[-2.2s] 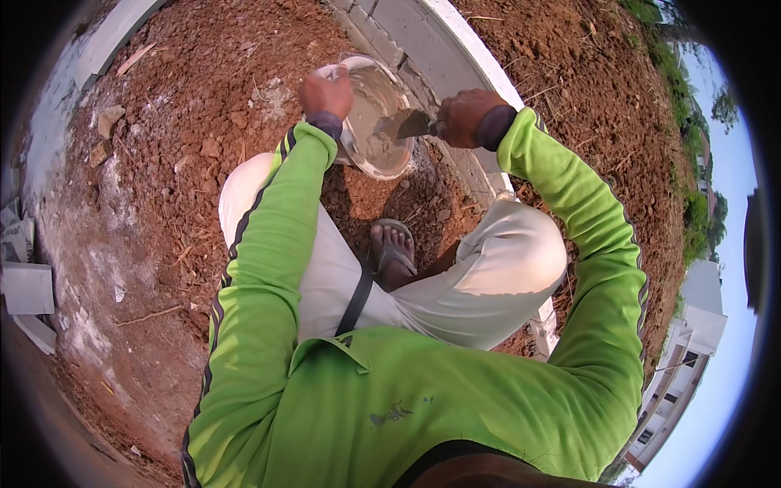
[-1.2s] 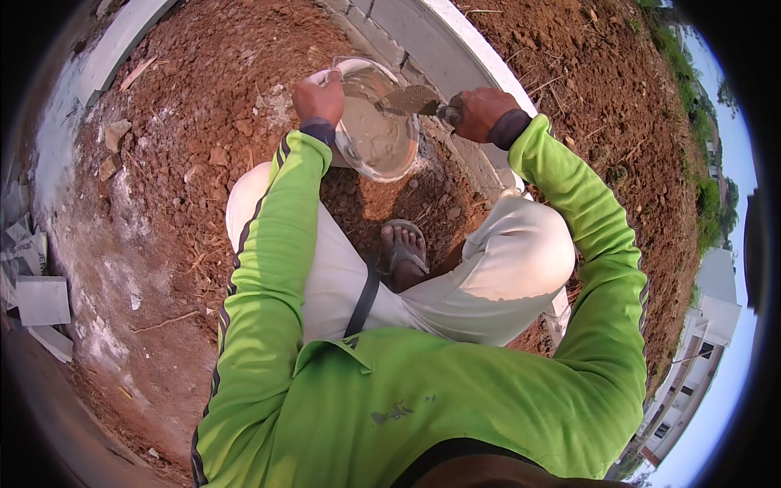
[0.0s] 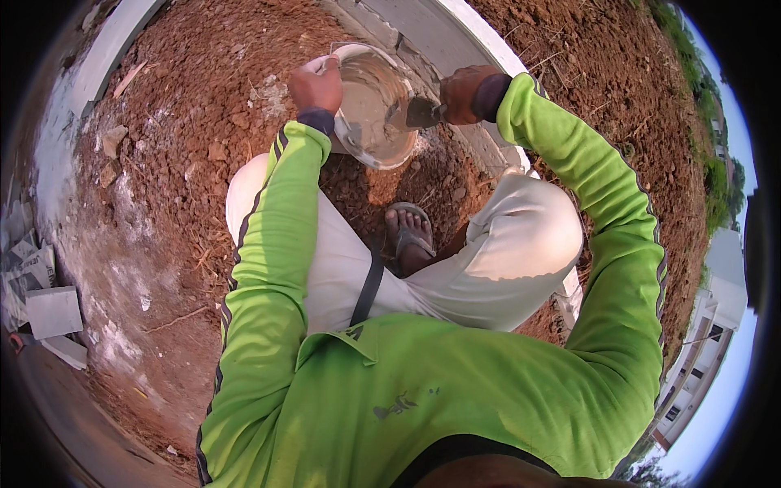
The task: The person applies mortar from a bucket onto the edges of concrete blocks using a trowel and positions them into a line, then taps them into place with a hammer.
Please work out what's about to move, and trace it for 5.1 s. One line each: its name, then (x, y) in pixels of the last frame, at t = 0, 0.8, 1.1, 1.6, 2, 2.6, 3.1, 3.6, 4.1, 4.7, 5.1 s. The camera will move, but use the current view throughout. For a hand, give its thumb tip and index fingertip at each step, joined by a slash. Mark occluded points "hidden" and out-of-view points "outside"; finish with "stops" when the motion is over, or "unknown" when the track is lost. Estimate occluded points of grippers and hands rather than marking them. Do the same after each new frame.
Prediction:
white mortar bucket: (371, 106) (372, 107) (374, 112) (372, 109) (366, 109) (369, 109) (358, 114) (367, 111) (353, 111) (358, 113) (362, 113)
trowel with wooden handle: (415, 113) (408, 123) (414, 141) (431, 101) (413, 125) (403, 83) (350, 82) (411, 82) (408, 84) (404, 69) (388, 69)
left hand: (337, 58)/(330, 62) (335, 59)/(330, 62) (339, 60)/(332, 62) (335, 58)/(329, 60) (329, 59)/(324, 61) (333, 61)/(330, 62) (304, 58)/(309, 74) (323, 61)/(325, 70) (306, 64)/(311, 70) (307, 64)/(311, 72) (320, 65)/(321, 73)
right hand: (454, 108)/(458, 102) (449, 110)/(470, 119) (446, 132)/(457, 134) (453, 100)/(472, 95) (459, 117)/(473, 127) (425, 77)/(449, 78) (380, 78)/(384, 71) (437, 99)/(445, 98) (440, 99)/(437, 91) (441, 91)/(440, 85) (420, 85)/(424, 83)

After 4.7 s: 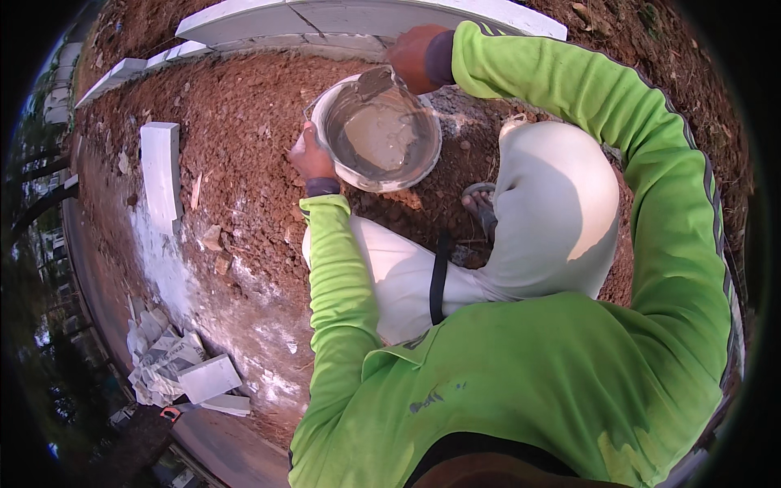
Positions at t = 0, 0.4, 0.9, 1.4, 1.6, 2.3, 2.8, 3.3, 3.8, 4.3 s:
trowel with wooden handle: (373, 83) (363, 91) (357, 92) (365, 84) (364, 77) (387, 79) (393, 84) (397, 91) (373, 73) (383, 79)
left hand: (308, 124)/(320, 124) (317, 120)/(326, 121) (316, 120)/(323, 123) (320, 116)/(328, 119) (321, 116)/(330, 120) (319, 117)/(327, 117) (322, 116)/(330, 118) (324, 115)/(330, 115) (335, 113)/(344, 115) (335, 113)/(344, 117)
right hand: (418, 79)/(416, 72) (398, 86)/(403, 79) (428, 77)/(432, 76) (433, 68)/(435, 64) (432, 66)/(433, 64) (439, 83)/(448, 74) (436, 97)/(440, 90) (440, 101)/(450, 90) (403, 58)/(432, 44) (421, 70)/(427, 57)

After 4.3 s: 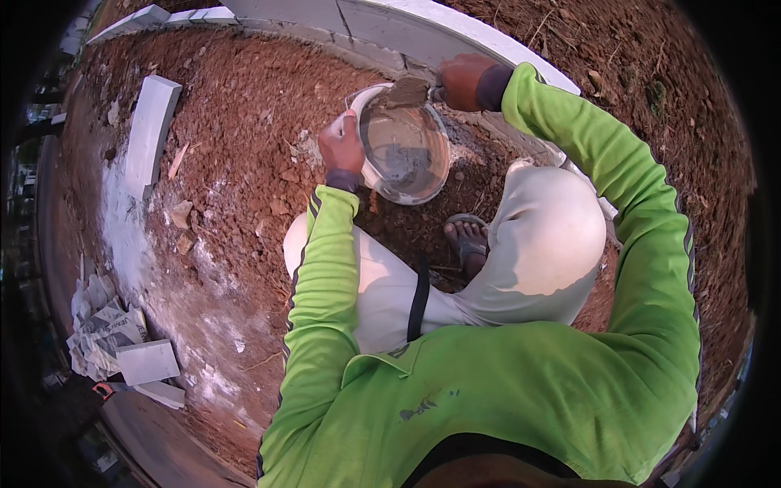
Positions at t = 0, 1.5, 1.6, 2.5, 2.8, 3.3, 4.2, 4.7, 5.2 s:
white mortar bucket: (400, 144) (388, 145) (388, 145) (390, 148) (383, 151) (376, 147) (390, 147) (395, 149) (397, 148)
trowel with wooden handle: (408, 94) (416, 172) (412, 171) (409, 179) (411, 141) (448, 132) (411, 117) (434, 180) (410, 101)
left hand: (350, 114)/(355, 121) (339, 114)/(343, 119) (336, 115)/(339, 119) (337, 117)/(340, 120) (327, 125)/(329, 127) (310, 123)/(315, 125) (338, 121)/(339, 122) (344, 119)/(344, 121) (346, 116)/(347, 118)
right hand: (446, 95)/(453, 86) (452, 158)/(474, 152) (448, 152)/(474, 154) (446, 160)/(448, 169) (451, 152)/(454, 148) (478, 147)/(481, 138) (460, 123)/(464, 115) (459, 161)/(482, 164) (450, 99)/(453, 92)

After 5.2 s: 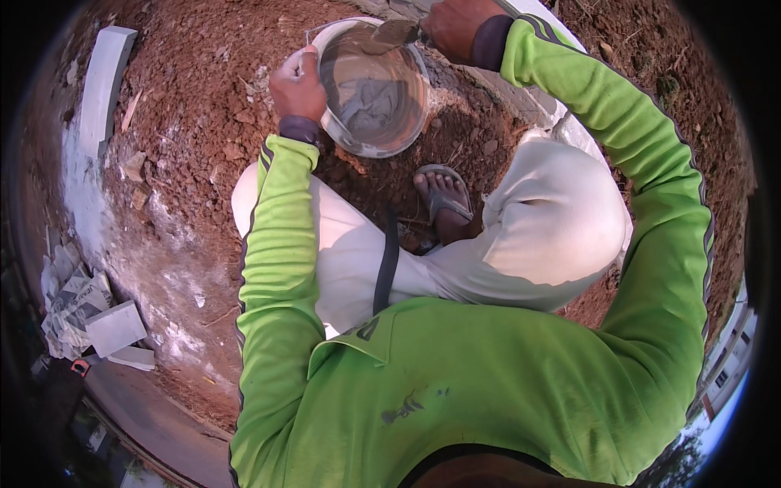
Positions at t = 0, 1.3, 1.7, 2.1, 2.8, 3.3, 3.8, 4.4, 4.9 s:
white mortar bucket: (370, 88) (347, 101) (341, 98) (344, 96) (342, 96) (343, 95) (335, 96) (339, 94) (327, 99)
trowel with wooden handle: (392, 35) (363, 43) (359, 76) (372, 78) (368, 83) (350, 76) (383, 93) (410, 109) (426, 133)
left hand: (311, 50)/(313, 52) (278, 62)/(291, 63) (275, 61)/(286, 66) (276, 62)/(287, 64) (275, 62)/(286, 64) (278, 61)/(286, 63) (269, 66)/(281, 68) (282, 65)/(285, 65) (272, 69)/(275, 71)
right hand: (441, 38)/(446, 32) (397, 60)/(396, 53) (387, 82)/(386, 79) (409, 86)/(407, 84) (408, 93)/(408, 98) (387, 94)/(389, 97) (367, 107)/(371, 107) (441, 136)/(435, 123) (485, 172)/(479, 149)

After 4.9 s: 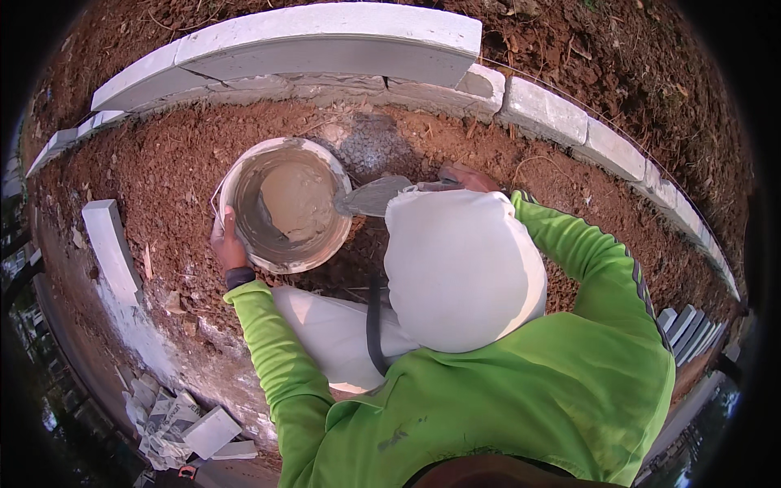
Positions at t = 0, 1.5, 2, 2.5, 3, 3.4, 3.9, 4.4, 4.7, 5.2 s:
trowel with wooden handle: (376, 198) (390, 101) (356, 98) (333, 94) (308, 91) (308, 77) (411, 93) (432, 97) (415, 89) (282, 85)
right hand: (447, 203)/(433, 184) (425, 118)/(430, 101) (397, 116)/(400, 95) (370, 110)/(371, 90) (343, 107)/(347, 96) (347, 107)/(349, 98) (438, 110)/(444, 97) (463, 134)/(475, 123) (454, 114)/(464, 104) (325, 103)/(328, 87)

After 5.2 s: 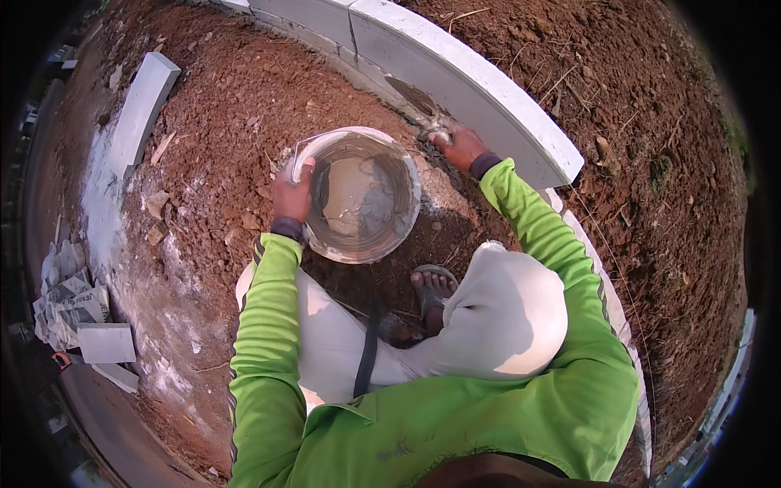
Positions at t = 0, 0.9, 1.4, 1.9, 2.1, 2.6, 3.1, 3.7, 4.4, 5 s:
white mortar bucket: (356, 194) (360, 192) (355, 195) (353, 196) (353, 196) (353, 196) (347, 189) (355, 185) (343, 206) (301, 286)
trowel with wooden handle: (412, 98) (372, 33) (455, 155) (485, 170) (490, 166) (503, 167) (508, 212) (456, 195) (542, 386) (566, 467)
left hand: (311, 161)/(304, 161) (310, 162)/(302, 160) (312, 161)/(301, 157) (309, 160)/(301, 157) (309, 162)/(301, 158) (308, 160)/(301, 159) (303, 164)/(314, 162) (313, 172)/(319, 169) (308, 209)/(305, 212) (272, 332)/(273, 333)
right hand: (435, 138)/(442, 127) (378, 81)/(386, 63) (478, 190)/(481, 179) (503, 208)/(507, 198) (508, 199)/(511, 192) (517, 211)/(522, 202) (515, 262)/(520, 247) (477, 251)/(478, 236) (532, 427)/(539, 422) outside

